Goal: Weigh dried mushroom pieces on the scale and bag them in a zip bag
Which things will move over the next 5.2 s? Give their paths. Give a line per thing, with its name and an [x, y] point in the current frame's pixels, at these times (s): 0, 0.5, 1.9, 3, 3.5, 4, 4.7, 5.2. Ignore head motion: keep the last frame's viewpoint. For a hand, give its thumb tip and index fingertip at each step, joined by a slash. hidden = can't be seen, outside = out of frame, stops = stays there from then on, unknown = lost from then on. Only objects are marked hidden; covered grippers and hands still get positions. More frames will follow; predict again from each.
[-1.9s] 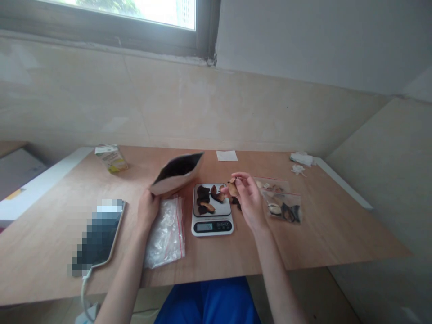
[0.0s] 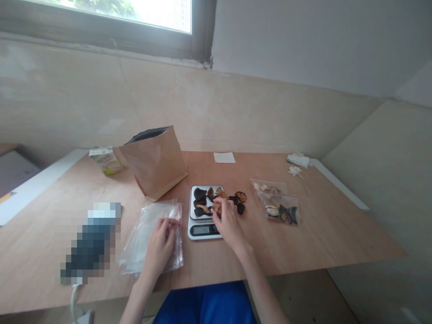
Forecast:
thin brown mushroom slice: [220, 192] [220, 192] [228, 187] [240, 183] stops
right hand: [217, 212]/[213, 203] [221, 205]/[219, 198] [228, 190]/[228, 184] [232, 203]/[228, 197] [236, 187]/[230, 187] [235, 187]/[229, 187] [217, 194]/[218, 196] [214, 195]/[210, 187]

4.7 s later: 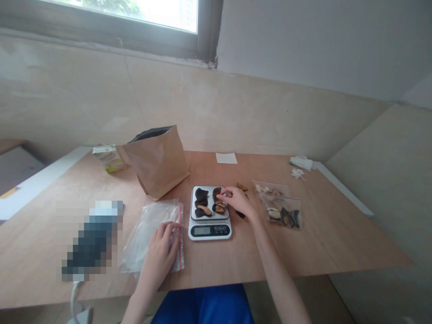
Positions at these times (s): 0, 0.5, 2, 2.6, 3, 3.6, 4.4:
curled brown mushroom piece: [216, 193] [218, 193] [236, 190] stops
round cupped mushroom piece: hidden hidden [244, 197] [216, 194] stops
right hand: [218, 195]/[220, 197] [215, 196]/[212, 187] [243, 198]/[243, 195] [215, 188]/[216, 191] [245, 202]/[240, 202] [253, 219]/[249, 214] [252, 213]/[251, 210]

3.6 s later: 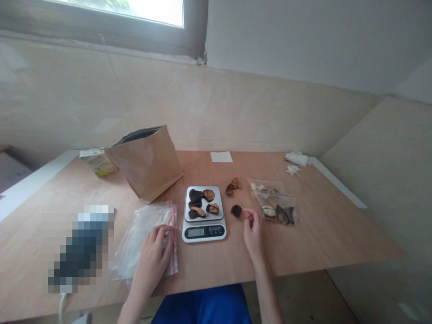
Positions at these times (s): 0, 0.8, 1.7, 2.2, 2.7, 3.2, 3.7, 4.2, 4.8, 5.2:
clear zip bag with red seal: [149, 239] [149, 239] [149, 239] [149, 239] [151, 240] [151, 240] [161, 252] [166, 237] [175, 210] [179, 209]
tan mushroom piece with dark rim: [213, 209] [213, 209] [213, 209] [213, 209] [213, 209] [213, 209] [213, 209] [213, 209] [214, 207] [186, 204]
small tan mushroom slice: [243, 214] [244, 213] [218, 198] stops
left hand: [172, 235]/[174, 232] [170, 236]/[171, 228] [170, 235]/[171, 228] [170, 236]/[172, 228] [174, 237]/[167, 217] [161, 239]/[165, 218] [162, 248]/[169, 228] [149, 220]/[159, 206] [159, 201]/[170, 194] [163, 202]/[174, 194]
right hand: [247, 218]/[244, 213] [246, 213]/[245, 209] [234, 218]/[231, 210] [234, 217]/[231, 210] [234, 214]/[232, 208] [205, 242]/[198, 240] [161, 264]/[167, 273] [201, 239]/[197, 240] [213, 211]/[210, 205] [196, 198]/[195, 188]

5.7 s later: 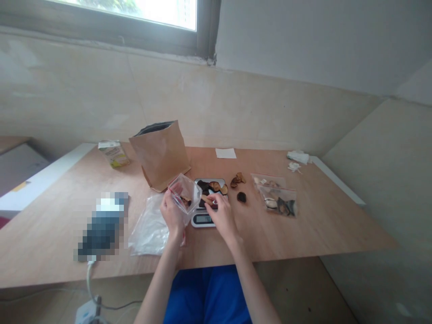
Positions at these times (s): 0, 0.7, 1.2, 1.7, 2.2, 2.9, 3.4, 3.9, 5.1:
clear zip bag with red seal: [184, 197] [180, 197] [180, 195] [186, 200] [186, 196] [189, 202] [190, 196] [208, 213] [216, 217]
dark mushroom cap piece: [203, 185] [202, 187] [202, 189] [188, 194] [188, 191] [191, 196] hidden hidden hidden
dark flat mushroom piece: [205, 192] [206, 192] [202, 196] [192, 198] [186, 196] hidden hidden hidden hidden
long tan and dark mushroom piece: [208, 201] [184, 203] [185, 203] [188, 203] [191, 204] [194, 206] hidden hidden hidden
round cupped mushroom piece: [215, 186] [215, 186] [215, 186] [216, 187] [217, 187] [191, 188] [190, 196] hidden hidden
left hand: [169, 190]/[179, 184] [165, 192]/[174, 185] [167, 191]/[176, 183] [173, 190]/[181, 183] [170, 191]/[178, 184] [174, 192]/[181, 182] [172, 193]/[177, 183] [187, 196]/[190, 190] [188, 199]/[193, 204]
right hand: [208, 203]/[206, 199] [200, 193]/[200, 179] [199, 193]/[194, 192] [182, 181]/[182, 172] [215, 189]/[212, 187] [180, 179]/[180, 175] [188, 213]/[203, 187] [224, 204]/[212, 205] [243, 201]/[239, 198]

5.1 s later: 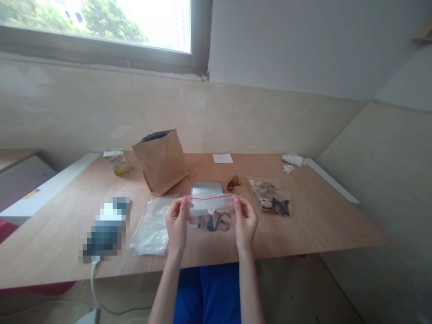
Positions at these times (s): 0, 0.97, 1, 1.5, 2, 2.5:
left hand: [185, 199]/[190, 204] [189, 203]/[191, 204] [189, 203]/[191, 203] [184, 199]/[185, 203] [190, 206]/[190, 208] [189, 204]/[191, 209]
right hand: [236, 199]/[232, 198] [242, 200]/[234, 203] [242, 200]/[234, 203] [237, 200]/[229, 203] [231, 202]/[229, 202] [227, 204]/[224, 203]

